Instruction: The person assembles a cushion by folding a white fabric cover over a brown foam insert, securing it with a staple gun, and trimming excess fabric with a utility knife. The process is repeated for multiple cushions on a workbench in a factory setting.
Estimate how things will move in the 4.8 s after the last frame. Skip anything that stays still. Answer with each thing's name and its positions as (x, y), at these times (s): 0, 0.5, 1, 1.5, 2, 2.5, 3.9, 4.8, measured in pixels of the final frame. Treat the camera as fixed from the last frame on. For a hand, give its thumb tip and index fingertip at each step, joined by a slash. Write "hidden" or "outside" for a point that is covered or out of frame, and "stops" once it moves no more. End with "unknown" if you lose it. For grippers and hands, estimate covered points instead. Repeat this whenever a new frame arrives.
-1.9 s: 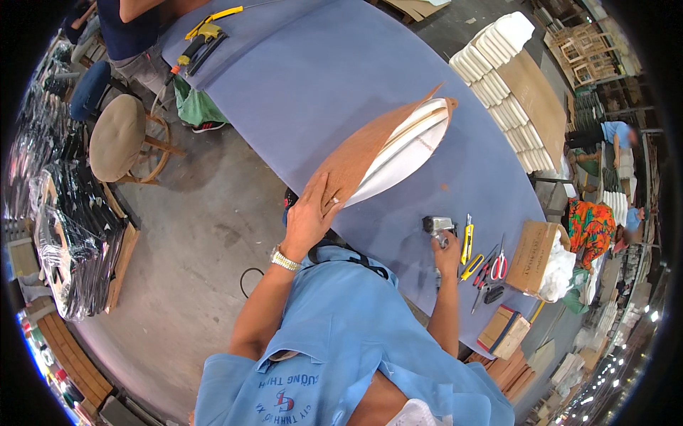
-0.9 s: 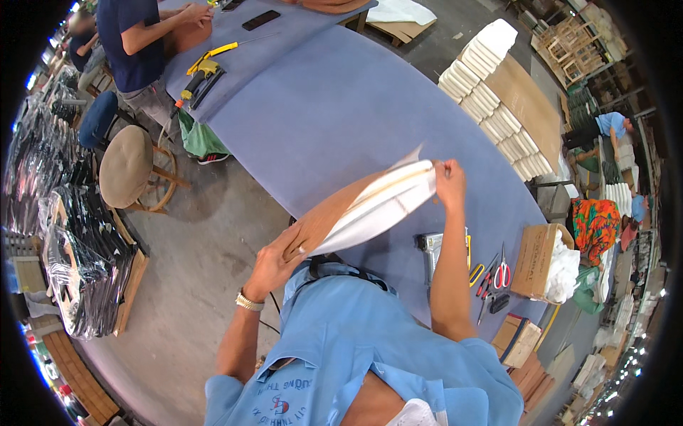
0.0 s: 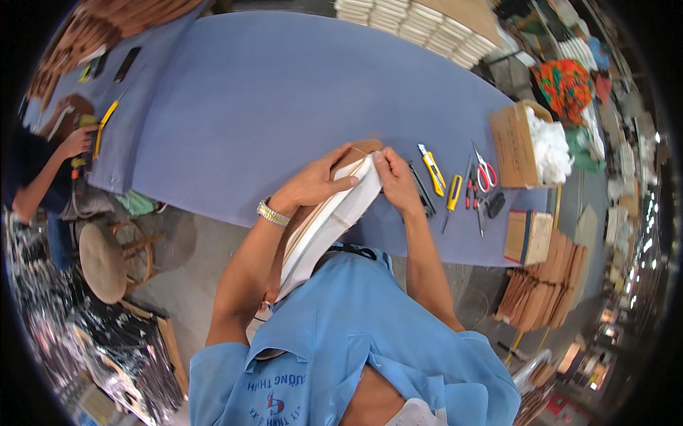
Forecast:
curved cushion with brown fabric cover and white lining: (322, 218) (323, 198) (325, 202) (332, 194) (330, 212) (326, 206) (303, 215) (310, 207)
silver pneumatic staple gun: (420, 192) (420, 192) (420, 192) (420, 192) (420, 192) (420, 192) (420, 192) (402, 193)
left hand: (357, 179)/(348, 146) (364, 201)/(352, 154) (368, 219)/(361, 172) (350, 217)/(369, 170) (288, 218)/(287, 203) (328, 193)/(328, 175) (374, 176)/(366, 152) (382, 179)/(369, 154)
right hand: (375, 156)/(375, 166) (380, 174)/(388, 174) (375, 182)/(383, 193) (385, 185)/(389, 199) (380, 184)/(385, 198) (378, 174)/(377, 184) (378, 177)/(378, 191) (393, 211)/(403, 190)

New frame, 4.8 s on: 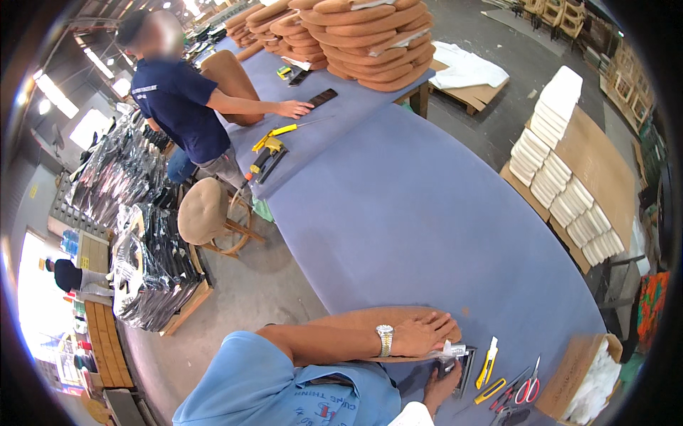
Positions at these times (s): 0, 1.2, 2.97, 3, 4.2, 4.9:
curved cushion with brown fabric cover and white lining: (379, 330) (384, 325) (400, 329) (401, 328) (386, 336) (388, 331)
silver pneumatic staple gun: (456, 364) (467, 365) (434, 372) stops
left hand: (444, 348)/(451, 322) (435, 345)/(444, 333) (416, 345)/(439, 315) (416, 344)/(438, 314) (424, 337)/(442, 315) (415, 346)/(433, 317)
right hand: (439, 372)/(459, 361) (447, 371)/(472, 354) (421, 373)/(445, 355) stops

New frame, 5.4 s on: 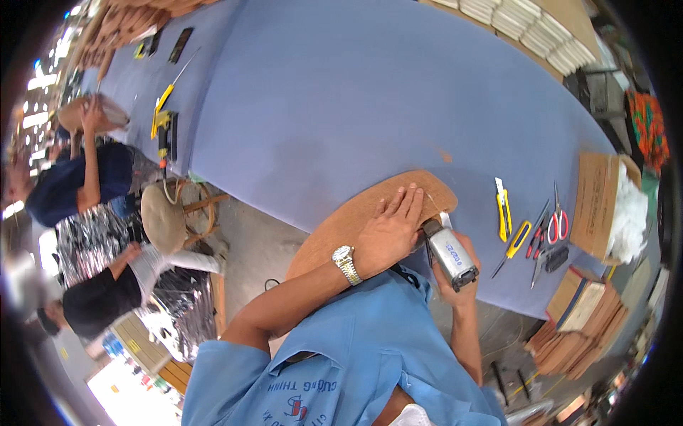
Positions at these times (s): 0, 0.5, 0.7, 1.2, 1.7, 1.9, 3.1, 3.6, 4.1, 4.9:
curved cushion with brown fabric cover and white lining: (361, 226) (358, 223) (361, 226) (375, 220) (376, 221) (375, 221) (376, 226) (374, 222) (372, 224) (362, 221)
silver pneumatic staple gun: (449, 255) (452, 251) (452, 257) (429, 259) (430, 263) (429, 256) (429, 254) (426, 255) (425, 261) (425, 261)
left hand: (414, 233)/(417, 191) (418, 229)/(421, 189) (414, 231)/(421, 192) (394, 224)/(403, 180) (391, 234)/(404, 188) (396, 231)/(411, 187) (393, 230)/(389, 189) (389, 232)/(389, 188) (387, 236)/(393, 190) (391, 235)/(400, 190)
right hand: (433, 260)/(445, 232) (437, 263)/(448, 237) (438, 266)/(448, 240) (417, 268)/(431, 234) (416, 269)/(431, 236) (415, 264)/(429, 232) (416, 264)/(428, 232) (414, 264)/(425, 230) (409, 269)/(420, 237) (409, 268)/(419, 239)

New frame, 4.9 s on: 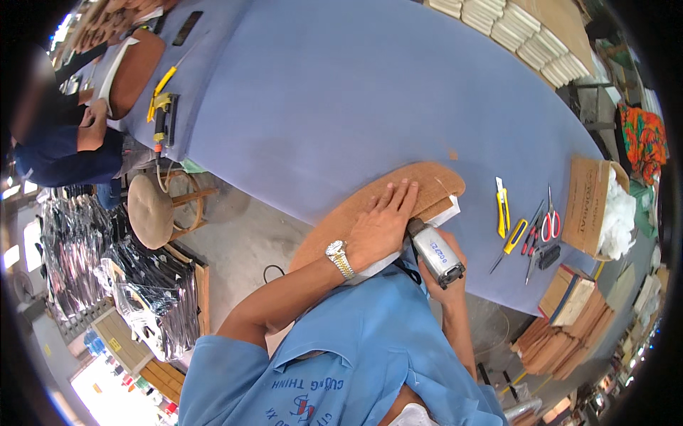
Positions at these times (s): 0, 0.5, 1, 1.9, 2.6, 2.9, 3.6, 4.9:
curved cushion with brown fabric cover and white lining: (371, 213) (378, 220) (387, 216) (382, 214) (383, 214) (386, 210) (401, 212) (412, 206)
silver pneumatic staple gun: (435, 252) (434, 243) (420, 256) (416, 261) (415, 263) (410, 255) (457, 229) (443, 245)
left hand: (400, 227)/(411, 183) (396, 229)/(395, 184) (383, 234)/(384, 186) (376, 232)/(388, 189) (376, 235)/(388, 191) (373, 230)/(388, 185) (416, 189)/(415, 168) (409, 220)/(406, 177)
right hand: (419, 260)/(429, 230) (418, 250)/(428, 223) (407, 265)/(419, 232) (402, 269)/(413, 236) (400, 272)/(409, 238) (399, 264)/(411, 231) (441, 237)/(451, 214) (429, 254)/(442, 221)

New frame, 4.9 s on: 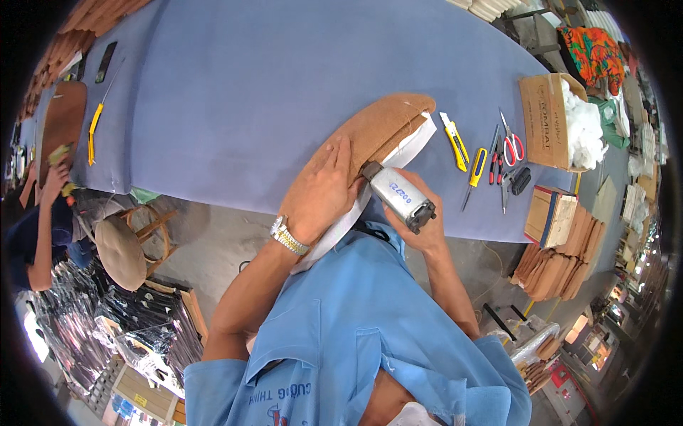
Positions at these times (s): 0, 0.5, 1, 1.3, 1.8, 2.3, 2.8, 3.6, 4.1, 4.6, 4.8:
curved cushion with brown fabric cover and white lining: (355, 165) (354, 165) (353, 168) (354, 170) (350, 176) (352, 170) (353, 168) (351, 167) (343, 169) (343, 172) (339, 168)
silver pneumatic staple gun: (398, 196) (396, 201) (394, 209) (390, 203) (392, 198) (389, 212) (387, 216) (383, 221) (380, 211) (384, 201) (381, 186)
left hand: (357, 180)/(341, 137) (352, 183)/(344, 139) (347, 191)/(343, 139) (355, 187)/(357, 133) (344, 176)/(341, 145) (348, 197)/(330, 154) (346, 197)/(332, 151) (340, 200)/(331, 150) (337, 196)/(330, 150) (326, 174)/(329, 148) (326, 167)/(325, 140)
right hand: (385, 210)/(390, 171) (383, 216)/(386, 176) (382, 219)/(383, 184) (378, 216)/(381, 180) (380, 208)/(382, 181) (378, 226)/(380, 188) (375, 227)/(378, 191) (373, 234)/(372, 197) (369, 224)/(367, 189) (370, 215)/(370, 185) (369, 205)/(367, 173)

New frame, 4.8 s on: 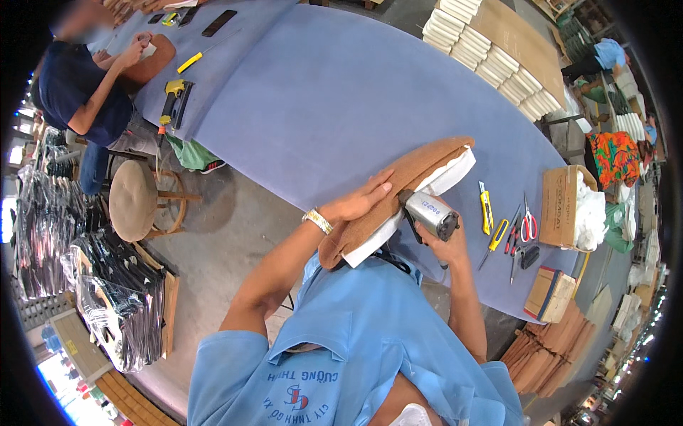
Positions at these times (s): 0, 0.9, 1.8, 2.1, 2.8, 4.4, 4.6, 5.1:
silver pneumatic staple gun: (429, 215) (423, 223) (417, 234) (415, 238) (419, 231) (411, 246) (408, 246) (403, 251)
left hand: (391, 186)/(391, 171) (385, 217)/(373, 180) (383, 220)/(373, 180) (383, 219)/(378, 179) (388, 226)/(378, 184) (378, 234)/(373, 190) (376, 240)/(380, 186) (366, 239)/(363, 190)
right hand: (416, 228)/(420, 203) (412, 233)/(417, 203) (406, 246)/(412, 212) (406, 249)/(409, 215) (409, 240)/(412, 212) (400, 257)/(403, 223) (397, 256)/(403, 223) (393, 258)/(398, 228)

